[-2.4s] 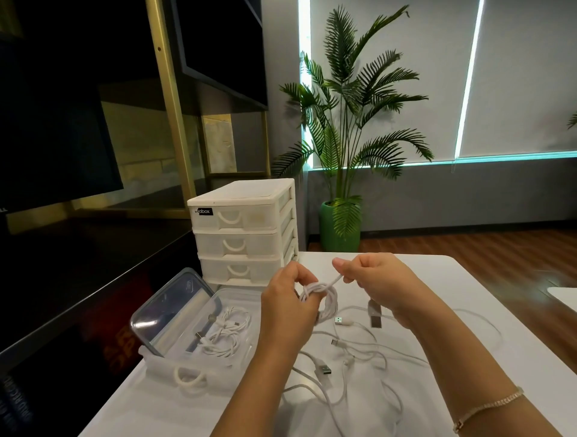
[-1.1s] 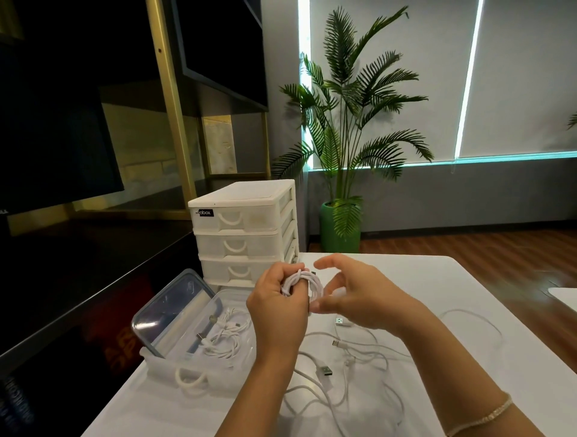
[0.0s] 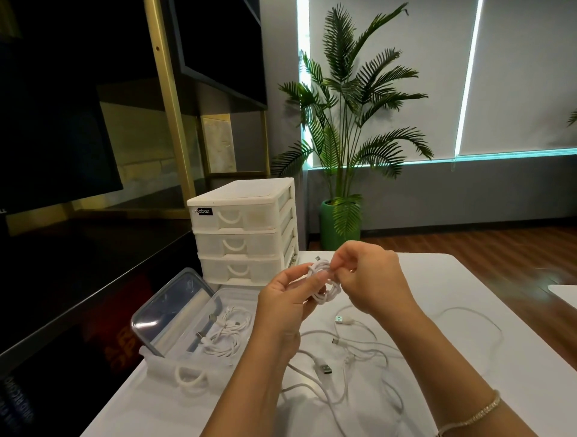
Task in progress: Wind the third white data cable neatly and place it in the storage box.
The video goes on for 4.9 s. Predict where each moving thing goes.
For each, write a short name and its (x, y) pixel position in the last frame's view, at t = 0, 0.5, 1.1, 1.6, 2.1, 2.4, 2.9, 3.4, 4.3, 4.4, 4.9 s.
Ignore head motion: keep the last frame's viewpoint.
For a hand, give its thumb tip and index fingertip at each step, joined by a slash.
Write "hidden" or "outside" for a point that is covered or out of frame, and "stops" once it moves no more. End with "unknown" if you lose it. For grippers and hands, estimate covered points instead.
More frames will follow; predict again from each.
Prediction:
white USB data cable: (323, 280) (318, 279) (321, 285) (319, 290) (323, 290) (316, 287) (311, 284) (313, 288) (326, 282) stops
left hand: (327, 273)/(315, 265) (319, 272)/(312, 265) (322, 272)/(320, 260) (322, 272)/(320, 260) (322, 270)/(321, 261) (313, 268)/(313, 261) (306, 263)/(310, 259) (314, 269)/(311, 261) (325, 286)/(324, 283) (326, 287)/(327, 281) (317, 274)/(319, 270)
right hand: (330, 261)/(328, 266) (320, 272)/(319, 274) (331, 283)/(336, 298) (321, 293)/(329, 301) (322, 293)/(328, 300) (333, 294)/(333, 295) (326, 275)/(319, 266) (311, 286)/(317, 260) (324, 275)/(335, 250) (324, 274)/(337, 249) (319, 275)/(333, 254)

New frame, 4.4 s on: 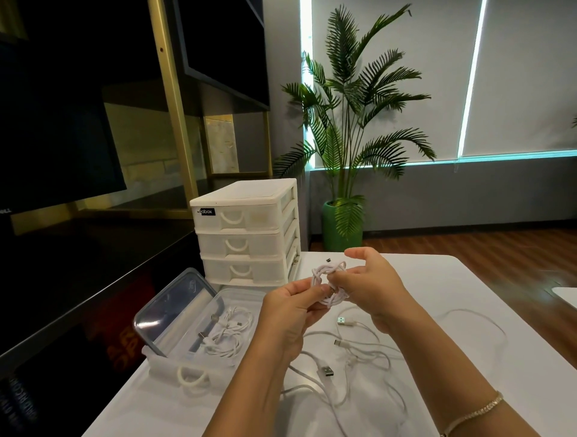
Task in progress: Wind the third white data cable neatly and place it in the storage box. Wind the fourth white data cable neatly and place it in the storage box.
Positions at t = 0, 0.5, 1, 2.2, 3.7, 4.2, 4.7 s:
white USB data cable: (329, 282) (329, 281) (325, 284) (287, 287) (240, 315) stops
white USB data cable: (337, 384) (337, 384) (337, 384) (337, 384) (337, 384) (337, 384) (314, 385)
left hand: (329, 288)/(329, 282) (319, 275)/(321, 271) (316, 275)/(313, 270) (282, 278)/(279, 272) (306, 261)/(307, 259) (332, 283)/(332, 273) (318, 280)/(317, 273)
right hand: (327, 275)/(339, 250) (321, 276)/(335, 255) (316, 292)/(324, 284) (295, 263)/(305, 261) (333, 269)/(335, 266) (345, 335)/(346, 323) (291, 376)/(295, 374)

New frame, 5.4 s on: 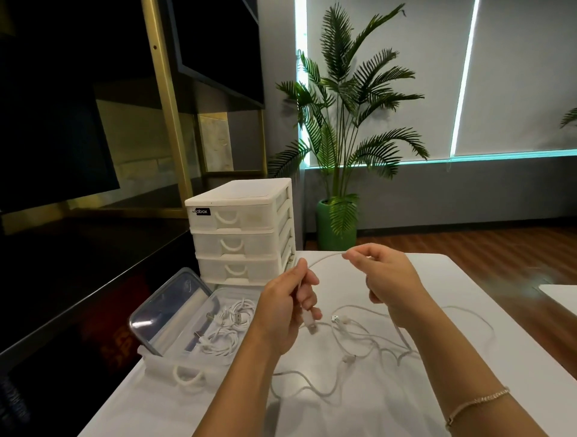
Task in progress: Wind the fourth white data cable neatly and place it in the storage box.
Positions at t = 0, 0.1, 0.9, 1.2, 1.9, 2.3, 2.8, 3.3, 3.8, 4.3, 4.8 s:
white USB data cable: (347, 270) (343, 267) (317, 298) (319, 296) (326, 275) (331, 278) (328, 279) (306, 273) (303, 275) (307, 275) (310, 276)
left hand: (305, 259)/(316, 284) (300, 261)/(314, 275) (287, 257)/(303, 251) (300, 262)/(311, 253) (310, 278)/(335, 284) (320, 274)/(342, 268) (311, 266)/(331, 274) (286, 259)/(307, 250) (294, 262)/(303, 250) (303, 262)/(313, 250) (311, 262)/(329, 263)
right hand: (346, 247)/(342, 255) (346, 245)/(343, 253) (310, 299)/(310, 298) (316, 301)/(318, 303) (325, 252)/(320, 256) (330, 242)/(324, 246) (321, 245)/(318, 247) (316, 263)/(305, 250) (320, 285)/(306, 276) (324, 292)/(315, 289) (319, 297)/(313, 294)

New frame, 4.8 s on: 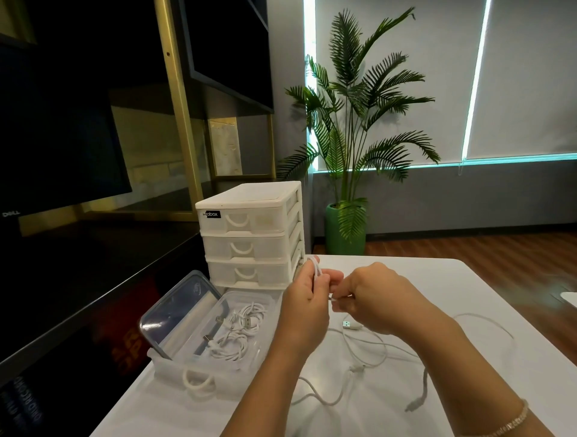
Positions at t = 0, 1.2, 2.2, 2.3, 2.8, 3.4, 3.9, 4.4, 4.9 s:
white USB data cable: (322, 280) (350, 297) (356, 291) (357, 293) (356, 301) (338, 289) (338, 288) (343, 295) (338, 291)
left hand: (323, 265)/(342, 267) (346, 289)/(364, 303) (345, 275)/(346, 246) (348, 278)/(352, 250) (336, 269)/(346, 275) (322, 269)/(338, 282) (325, 272)/(343, 269) (330, 265)/(338, 264) (331, 275)/(333, 260)
right hand: (331, 302)/(325, 299) (341, 270)/(349, 275) (348, 252)/(345, 268) (350, 253)/(345, 272) (328, 263)/(337, 268) (329, 294)/(327, 286) (337, 268)/(339, 286) (334, 268)/(345, 291) (333, 252)/(342, 278)

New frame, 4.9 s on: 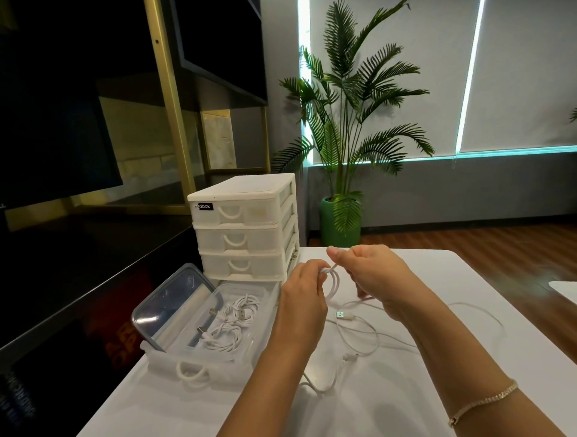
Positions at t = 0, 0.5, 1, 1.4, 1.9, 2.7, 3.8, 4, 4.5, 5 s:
white USB data cable: (331, 282) (327, 289) (332, 289) (324, 287) (318, 284) (324, 285) (328, 271) (327, 270) (333, 269) (336, 271)
left hand: (324, 266)/(327, 251) (329, 272)/(330, 266) (340, 273)/(344, 251) (333, 266)/(333, 254) (321, 266)/(321, 259) (327, 275)/(319, 272) (334, 277)/(323, 249) (332, 272)/(321, 248) (333, 274)/(332, 248) (334, 269)/(335, 246)
right hand: (326, 243)/(336, 269) (335, 242)/(343, 261) (335, 248)/(342, 268) (328, 257)/(327, 265) (316, 269)/(319, 266) (323, 265)/(330, 267) (326, 259)/(329, 266) (326, 258)/(329, 272) (340, 250)/(344, 272) (339, 253)/(343, 276)

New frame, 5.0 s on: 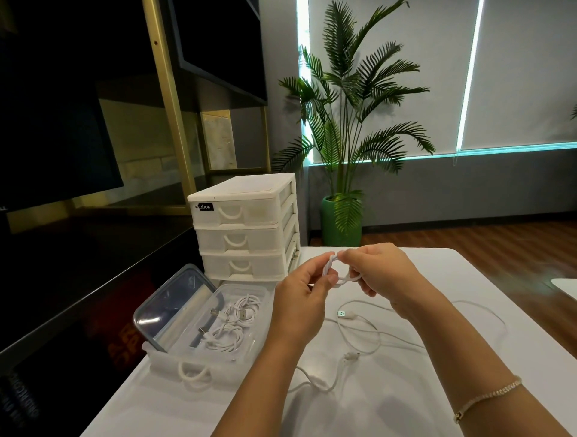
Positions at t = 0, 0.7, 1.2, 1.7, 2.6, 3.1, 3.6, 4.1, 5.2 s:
white USB data cable: (336, 270) (334, 276) (327, 277) (329, 286) (333, 285) (334, 286) (328, 289) (327, 288) (324, 281)
left hand: (335, 268)/(335, 245) (326, 270)/(330, 253) (317, 273)/(327, 256) (325, 277)/(327, 267) (334, 264)/(329, 269) (338, 267)/(325, 269) (335, 267)/(330, 250) (330, 263)/(330, 248) (322, 268)/(316, 263)
right hand: (339, 252)/(344, 275) (331, 249)/(335, 272) (330, 241)/(337, 267) (330, 243)/(338, 270) (333, 236)/(339, 264) (331, 238)/(333, 267) (325, 239)/(325, 259) (327, 245)/(320, 257) (319, 266)/(325, 270)

